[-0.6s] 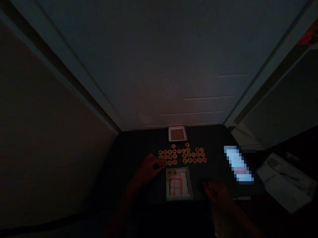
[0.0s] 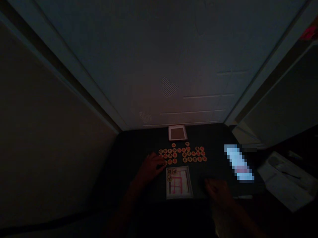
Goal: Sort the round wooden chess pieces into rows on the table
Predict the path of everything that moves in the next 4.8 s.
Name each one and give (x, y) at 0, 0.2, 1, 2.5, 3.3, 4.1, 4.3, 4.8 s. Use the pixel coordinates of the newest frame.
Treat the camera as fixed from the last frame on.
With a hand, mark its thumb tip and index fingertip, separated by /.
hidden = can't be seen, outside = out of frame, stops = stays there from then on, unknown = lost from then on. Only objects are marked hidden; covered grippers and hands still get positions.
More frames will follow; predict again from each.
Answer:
round wooden chess piece: (165, 163) (165, 164) (161, 176) (178, 181) hidden (186, 179) stops
left hand: (165, 166)/(167, 166) (164, 169)/(167, 168) (159, 181)/(162, 176) (179, 184)/(179, 181) (183, 181)/(183, 181) (185, 182)/(187, 182) (184, 180)/(185, 180) (166, 180)/(168, 179)
right hand: (206, 182)/(214, 195) (206, 182)/(214, 195) (206, 182)/(213, 195) (185, 187)/(180, 183) (185, 187)/(181, 180) (188, 185)/(183, 179) (191, 183)/(187, 180) (188, 182)/(186, 181)

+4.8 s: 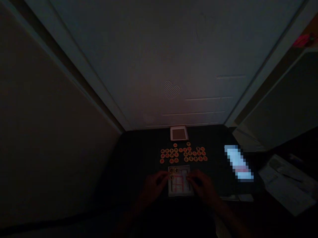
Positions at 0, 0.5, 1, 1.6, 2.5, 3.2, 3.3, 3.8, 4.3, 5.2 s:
round wooden chess piece: (188, 177) (184, 178) (182, 177) hidden hidden hidden hidden hidden hidden (172, 183)
left hand: (168, 178)/(170, 176) (169, 188)/(172, 183) (169, 187)/(170, 188) (170, 184)/(172, 183) (171, 183)/(172, 181) (171, 182)/(173, 182) (171, 182)/(172, 182) (170, 180)/(173, 180) (170, 180)/(173, 180) (167, 172)/(168, 172)
right hand: (190, 180)/(188, 179) (185, 182)/(184, 182) (185, 178)/(182, 178) (179, 181)/(176, 181) (175, 182)/(174, 181) (178, 185)/(175, 186) (178, 186)/(175, 187) (177, 185)/(175, 187) (176, 185)/(175, 187) (182, 184)/(182, 187)

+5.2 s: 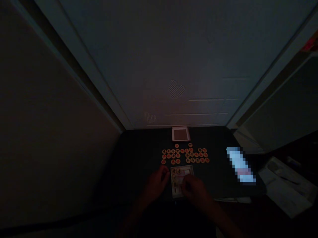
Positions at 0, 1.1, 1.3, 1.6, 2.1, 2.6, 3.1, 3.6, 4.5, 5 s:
round wooden chess piece: (193, 160) (193, 160) (192, 162) (196, 167) (198, 169) (193, 172) (187, 173) (181, 173) (183, 172) (183, 175)
left hand: (169, 173)/(170, 173) (163, 165)/(163, 181) (166, 169)/(165, 186) (170, 173)/(166, 190) (173, 175)/(165, 191) (180, 176)/(180, 178) (182, 174)/(184, 177) (180, 172)/(186, 177) (181, 175)/(181, 173) (183, 179)/(182, 175)
right hand: (184, 185)/(184, 188) (198, 169)/(193, 165) (198, 172)/(192, 168) (202, 176)/(195, 171) (200, 173)/(197, 169) (195, 177)/(192, 169) (184, 183)/(179, 173) (184, 180)/(179, 172) (186, 177)/(183, 171) (188, 180)/(184, 177)

